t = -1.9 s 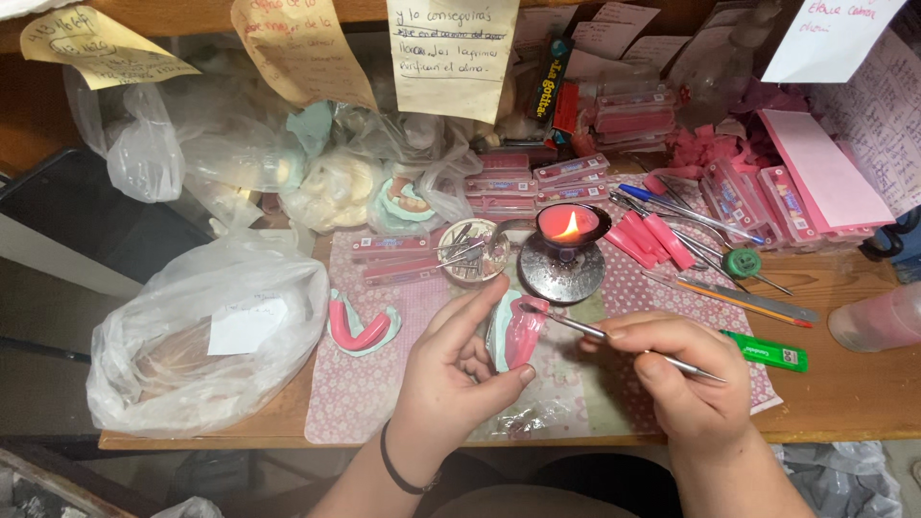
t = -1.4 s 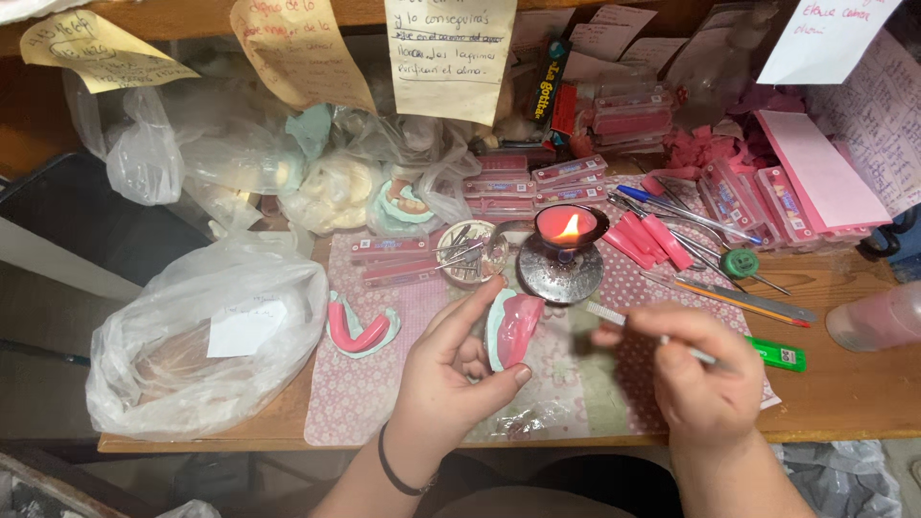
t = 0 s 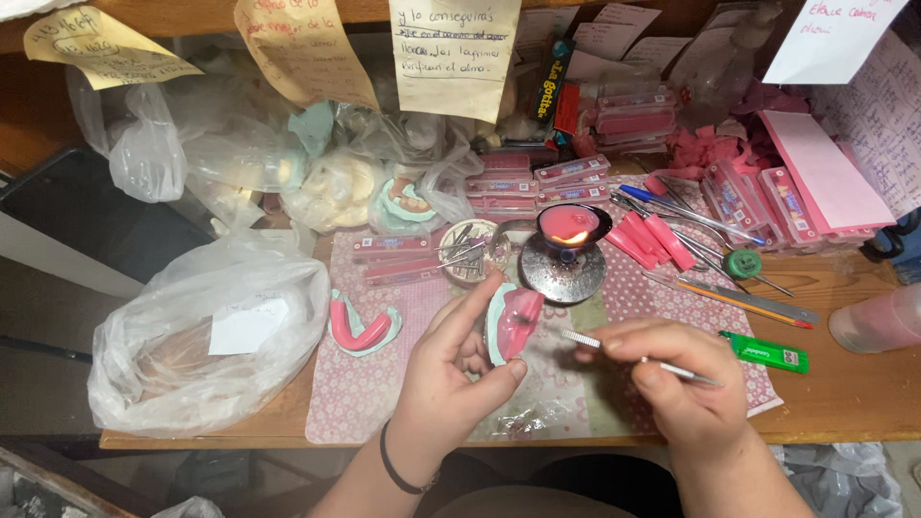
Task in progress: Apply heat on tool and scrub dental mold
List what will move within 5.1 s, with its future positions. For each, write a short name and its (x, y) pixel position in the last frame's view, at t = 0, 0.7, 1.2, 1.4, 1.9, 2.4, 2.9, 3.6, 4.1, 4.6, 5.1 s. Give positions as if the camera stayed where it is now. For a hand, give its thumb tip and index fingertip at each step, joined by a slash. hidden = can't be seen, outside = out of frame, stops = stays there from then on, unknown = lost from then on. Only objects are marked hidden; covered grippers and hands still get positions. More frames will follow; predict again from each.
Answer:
metal wax carving tool: (627, 354) (627, 358) (625, 345) (647, 304) (663, 287) (625, 358) (614, 355) (617, 361) (623, 365) (626, 342) (666, 281)
right hand: (639, 369)/(609, 352) (648, 378)/(616, 363) (646, 367)/(618, 342) (664, 317)/(643, 296) (681, 293)/(659, 276) (638, 372)/(609, 356) (630, 371)/(603, 352) (643, 380)/(606, 362) (647, 382)/(611, 368) (645, 358)/(617, 339) (677, 281)/(661, 268)

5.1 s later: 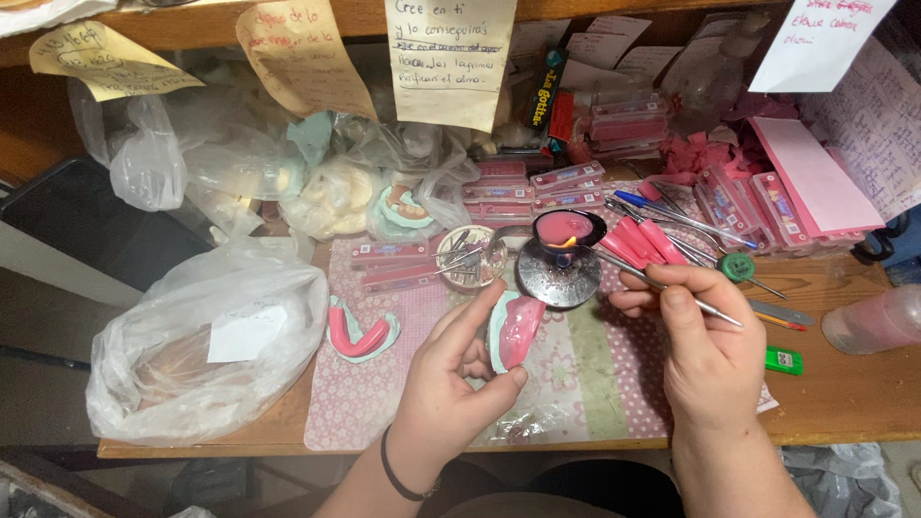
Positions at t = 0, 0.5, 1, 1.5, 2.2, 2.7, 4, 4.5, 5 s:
metal wax carving tool: (659, 285) (652, 317) (619, 363) (622, 376) (619, 353) (654, 288) (652, 301) (662, 293) (592, 373)
left hand: (518, 374)/(499, 286) (515, 372)/(496, 284) (516, 371)/(495, 286) (515, 371)/(494, 285) (515, 372)/(494, 286) (517, 369)/(496, 288) (519, 368)/(501, 288) (515, 359)/(501, 288) (499, 361)/(497, 286)
right hand: (670, 285)/(654, 273) (672, 327)/(649, 306) (638, 380)/(607, 366) (643, 397)/(608, 381) (642, 372)/(609, 351) (667, 287)/(648, 277) (666, 321)/(651, 296) (675, 296)/(658, 281) (607, 395)/(580, 374)

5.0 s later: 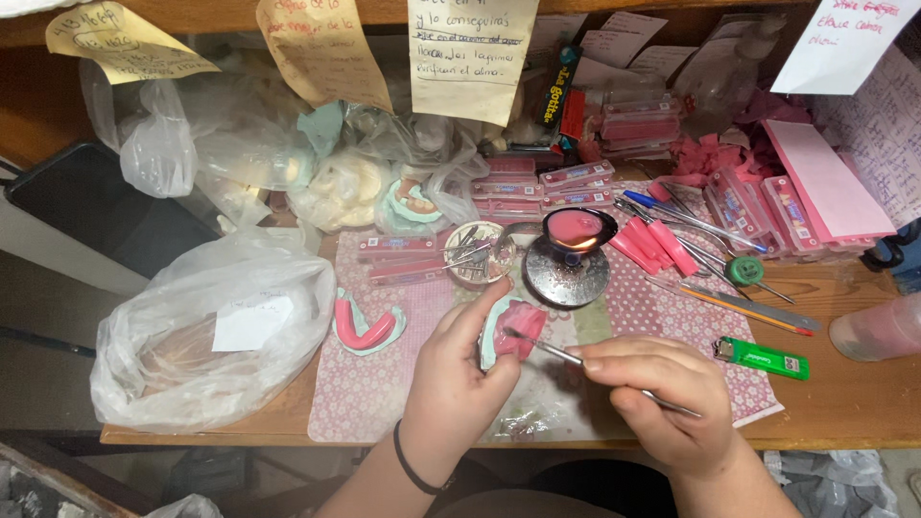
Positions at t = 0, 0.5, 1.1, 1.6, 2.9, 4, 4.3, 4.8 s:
metal wax carving tool: (602, 371) (606, 379) (605, 377) (618, 362) (675, 290) (616, 369) (616, 387) (618, 400)
left hand: (506, 357)/(507, 282) (505, 355)/(505, 282) (509, 356)/(505, 281) (501, 358)/(504, 283) (529, 360)/(512, 280) (536, 365)/(515, 287) stops
right hand: (617, 393)/(589, 371) (629, 404)/(595, 380) (621, 405)/(590, 381) (631, 381)/(604, 364) (686, 289)/(665, 276) (638, 394)/(604, 375) (648, 411)/(612, 395) (645, 425)/(606, 404)

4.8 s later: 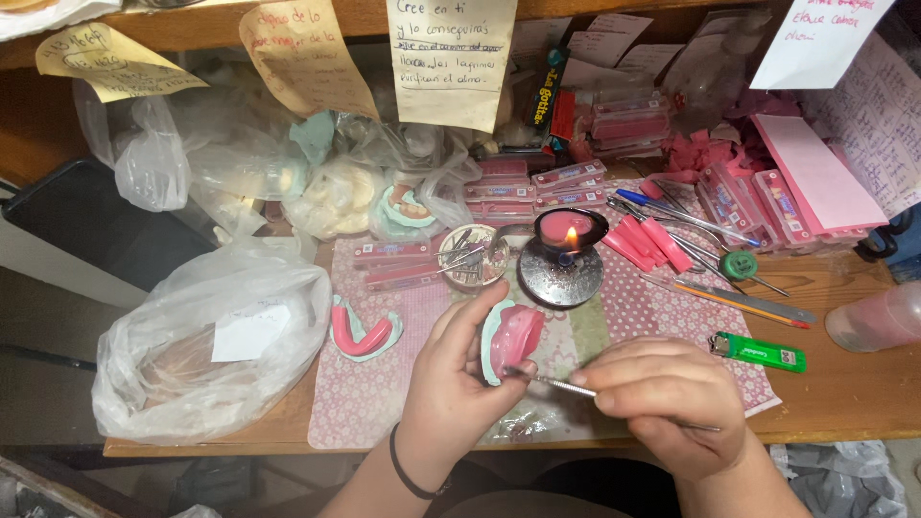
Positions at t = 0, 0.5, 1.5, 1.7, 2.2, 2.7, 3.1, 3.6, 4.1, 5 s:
dental mold with pink wax palate: (511, 341) (511, 343) (494, 326) (498, 324) (476, 323) (497, 339) (495, 339) (482, 336) (455, 320) (456, 277)
metal wax carving tool: (610, 399) (612, 364) (683, 307) (682, 318) (680, 331) (678, 342) (687, 334) (723, 310) (644, 266) (647, 300)
round metal alcohol burner: (560, 273) (560, 273) (560, 273) (560, 273) (560, 273) (560, 273) (560, 273) (560, 273) (560, 273) (558, 305)
left hand: (525, 370)/(505, 287) (533, 368)/(503, 289) (522, 380)/(485, 274) (521, 382)/(481, 271) (480, 380)/(490, 292) (504, 399)/(483, 272) (486, 391)/(490, 278) (514, 383)/(473, 296) (490, 357)/(440, 294) (500, 326)/(426, 246)
right hand: (637, 423)/(599, 403) (638, 394)/(604, 365) (698, 324)/(681, 298) (706, 342)/(679, 316) (705, 357)/(677, 331) (708, 367)/(677, 338) (720, 357)/(688, 332) (755, 310)/(725, 305) (655, 235)/(653, 253) (669, 288)/(639, 291)

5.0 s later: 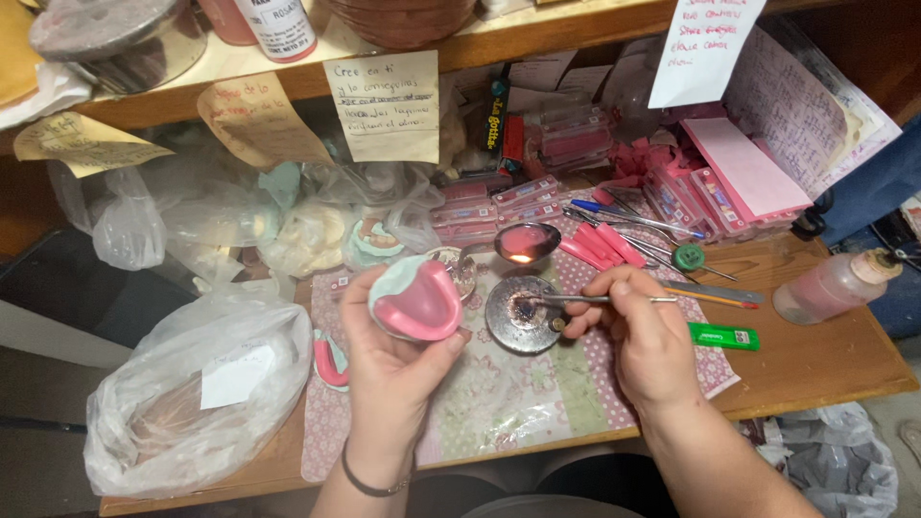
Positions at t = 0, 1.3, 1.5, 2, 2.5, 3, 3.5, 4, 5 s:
dental mold with pink wax palate: (416, 299) (464, 319) stops
metal wax carving tool: (599, 299) (564, 360) (565, 347) (614, 283) (613, 279) (571, 349) (564, 362) (580, 333) (566, 350)
left hand: (461, 339)/(386, 274) (464, 352)/(445, 291) (468, 354)/(443, 291) (472, 356)/(427, 278) (466, 360)/(439, 287) stops
right hand: (616, 286)/(591, 292) (580, 371)/(551, 359) (583, 364)/(558, 353) (626, 284)/(610, 276) (625, 277)/(605, 269) (588, 365)/(562, 353) (584, 382)/(553, 367) (600, 355)/(578, 337) (583, 367)/(556, 354)

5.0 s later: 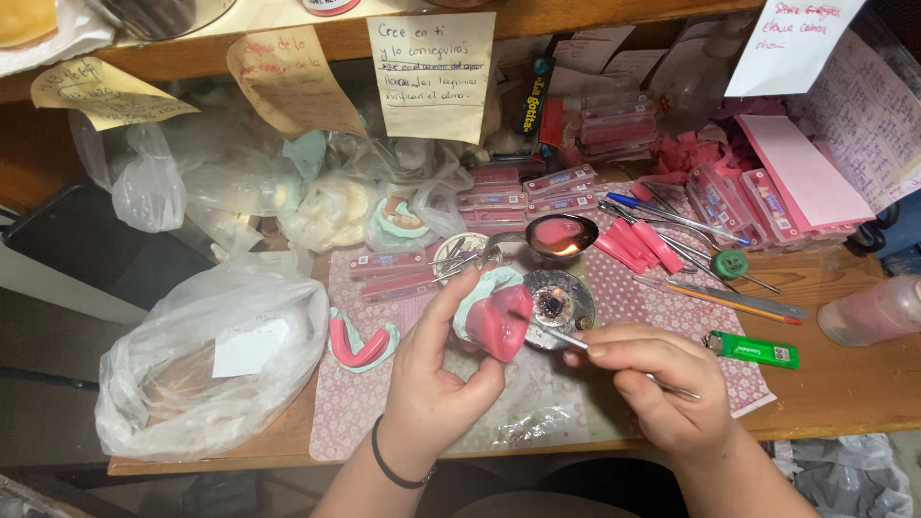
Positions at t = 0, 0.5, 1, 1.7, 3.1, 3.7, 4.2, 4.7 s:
metal wax carving tool: (604, 354) (608, 350) (615, 341) (619, 349) (603, 362) (584, 387) (586, 374) (635, 323)
left hand: (487, 356)/(472, 272) (487, 358)/(474, 273) (490, 359)/(478, 274) (495, 360)/(476, 277) (501, 344)/(462, 288) (502, 347)/(456, 299) (500, 345)/(456, 303) (501, 346)/(441, 273)
right hand: (623, 374)/(592, 357) (626, 371)/(598, 352) (631, 366)/(604, 342) (639, 373)/(606, 349) (645, 397)/(606, 371) (613, 430)/(574, 388) (611, 408)/(578, 379) (632, 314)/(625, 316)

